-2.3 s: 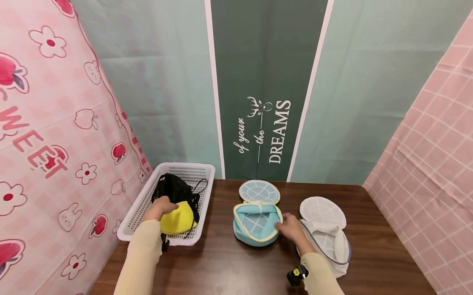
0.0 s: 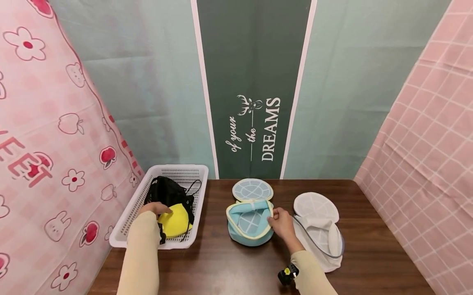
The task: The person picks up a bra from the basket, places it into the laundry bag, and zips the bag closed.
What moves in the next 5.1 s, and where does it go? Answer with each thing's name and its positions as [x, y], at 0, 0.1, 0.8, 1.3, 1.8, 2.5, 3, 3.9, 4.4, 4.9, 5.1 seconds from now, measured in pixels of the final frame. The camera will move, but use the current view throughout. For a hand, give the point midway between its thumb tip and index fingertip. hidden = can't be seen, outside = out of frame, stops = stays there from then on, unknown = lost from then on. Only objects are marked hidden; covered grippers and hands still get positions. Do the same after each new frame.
yellow bra with black straps: [175, 220] [175, 221] [175, 221] [175, 217] [175, 213] [175, 205] [178, 201] [186, 195] [191, 191] [197, 187] [200, 187]
left hand: [169, 214] [169, 214] [169, 215] [171, 210] [175, 207] [174, 200] [175, 198] [182, 196] [187, 193] [192, 190] [195, 191]

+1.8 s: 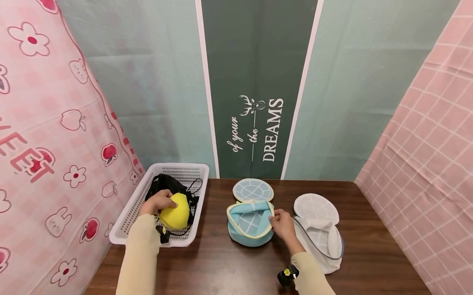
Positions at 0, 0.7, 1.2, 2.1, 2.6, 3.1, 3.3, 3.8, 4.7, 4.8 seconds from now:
yellow bra with black straps: [176, 211] [176, 204] [179, 200] [187, 193] [192, 191] [198, 186] [202, 186] [212, 189] [233, 197] [234, 196]
left hand: [176, 206] [175, 198] [176, 197] [183, 194] [188, 192] [193, 190] [197, 190] [206, 194] [227, 202] [229, 202]

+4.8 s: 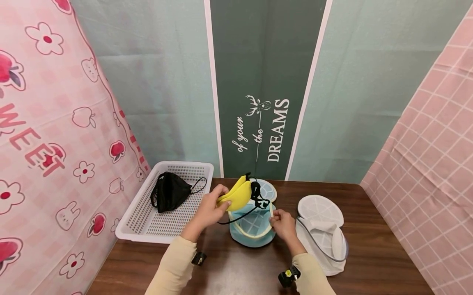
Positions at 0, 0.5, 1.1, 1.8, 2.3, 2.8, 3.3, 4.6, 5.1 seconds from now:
yellow bra with black straps: [239, 195] [248, 191] [253, 195] [250, 209] [249, 213] [251, 219] [253, 221] [259, 219] [260, 220]
round blue mesh laundry bag: [252, 223] [251, 223] [252, 225] [252, 230] [252, 232] [253, 234] [253, 232] [250, 228] [249, 226]
left hand: [233, 201] [241, 198] [247, 203] [246, 214] [245, 218] [249, 221] [254, 225] [259, 227] [258, 231]

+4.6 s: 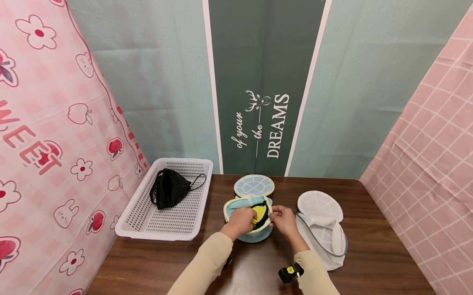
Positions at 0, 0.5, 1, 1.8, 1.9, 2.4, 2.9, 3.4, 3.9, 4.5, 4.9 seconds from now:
left hand: [258, 224] [258, 227] [259, 228] [262, 224] [263, 224] [264, 224] [262, 218] [248, 210] [233, 211] stops

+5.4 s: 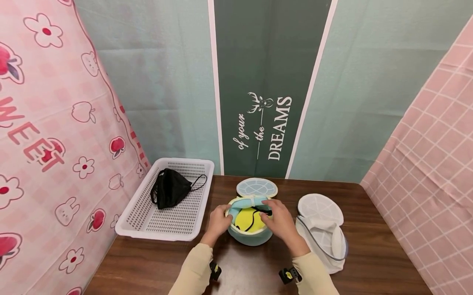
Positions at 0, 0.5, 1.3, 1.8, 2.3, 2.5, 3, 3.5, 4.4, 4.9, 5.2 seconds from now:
right hand: [266, 211] [259, 215] [251, 221] [249, 224] [248, 227] [248, 228] [248, 225] [248, 224] [254, 211] [260, 200] [262, 196]

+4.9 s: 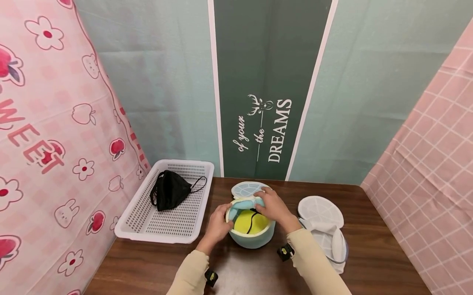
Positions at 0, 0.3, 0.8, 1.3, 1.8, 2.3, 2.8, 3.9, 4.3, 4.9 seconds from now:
right hand: [260, 202] [262, 198] [271, 190] [275, 191] [276, 196] [278, 192] [280, 190] [278, 192] [281, 191] [284, 185]

